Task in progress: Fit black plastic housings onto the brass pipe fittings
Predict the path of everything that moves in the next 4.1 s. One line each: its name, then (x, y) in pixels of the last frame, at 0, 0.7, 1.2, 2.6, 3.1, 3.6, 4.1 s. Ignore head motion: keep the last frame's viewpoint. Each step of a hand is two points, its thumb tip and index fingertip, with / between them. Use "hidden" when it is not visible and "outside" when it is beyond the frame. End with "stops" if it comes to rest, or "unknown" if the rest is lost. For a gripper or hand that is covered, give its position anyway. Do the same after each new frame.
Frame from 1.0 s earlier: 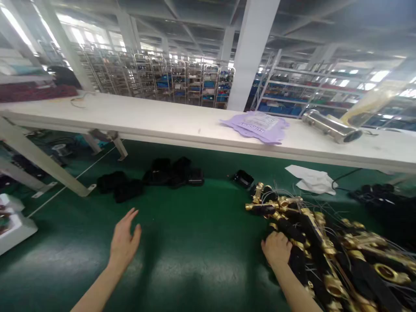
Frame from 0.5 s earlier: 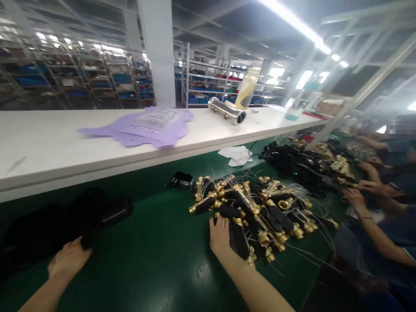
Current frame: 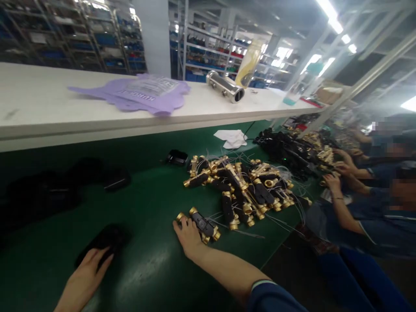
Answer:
brass pipe fitting with wires: (205, 224) (190, 246) (192, 261) outside outside outside hidden
brass pipe fitting with wires: (191, 227) (174, 259) stops
right hand: (183, 229)/(175, 221) (181, 234)/(185, 236) (177, 245)/(181, 252) outside/(139, 302) outside outside unknown

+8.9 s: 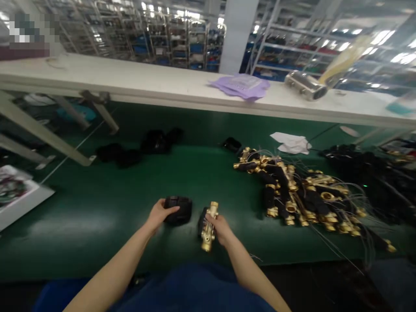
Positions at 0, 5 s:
right hand: (203, 215)/(206, 218) (237, 170)/(236, 165)

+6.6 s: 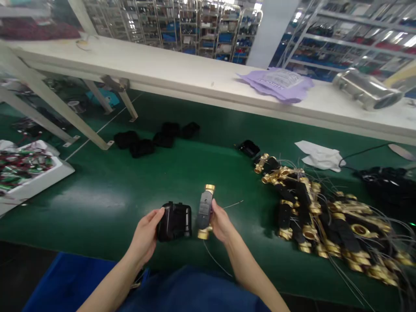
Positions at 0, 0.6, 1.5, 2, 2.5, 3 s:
black plastic housing: (175, 222) (169, 253) (167, 238) (174, 227) (178, 221) (152, 237)
brass pipe fitting with wires: (205, 211) (180, 230) (187, 234) (185, 242) (174, 249) (158, 261)
left hand: (166, 208)/(168, 210) (168, 224)/(170, 227) (167, 221)/(172, 224) (178, 222)/(176, 235) (187, 217)/(182, 226) (160, 239)/(153, 222)
right hand: (210, 202)/(203, 205) (176, 231)/(183, 230) (182, 218)/(183, 224) (181, 223)/(176, 233) unknown

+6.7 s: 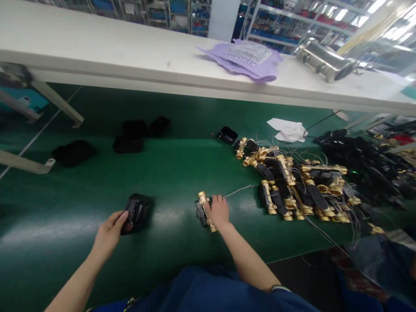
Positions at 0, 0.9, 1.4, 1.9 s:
black plastic housing: hidden (143, 298) (158, 266) (173, 241)
brass pipe fitting with wires: (206, 211) (176, 243) hidden hidden
right hand: (206, 203)/(209, 201) (172, 229)/(174, 236) unknown

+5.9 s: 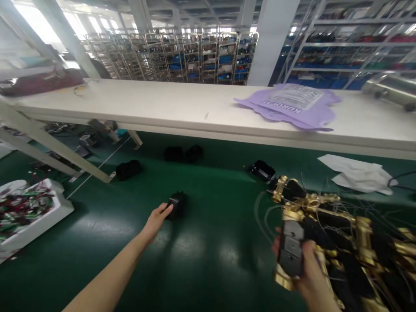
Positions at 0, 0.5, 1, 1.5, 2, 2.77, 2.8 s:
black plastic housing: (176, 205) outside outside outside outside outside outside
brass pipe fitting with wires: hidden (200, 303) outside outside outside outside outside
left hand: (174, 206)/(177, 208) (151, 304)/(162, 297) outside (157, 300)/(156, 305) (161, 290)/(157, 303) (155, 311)/outside (154, 311)/outside

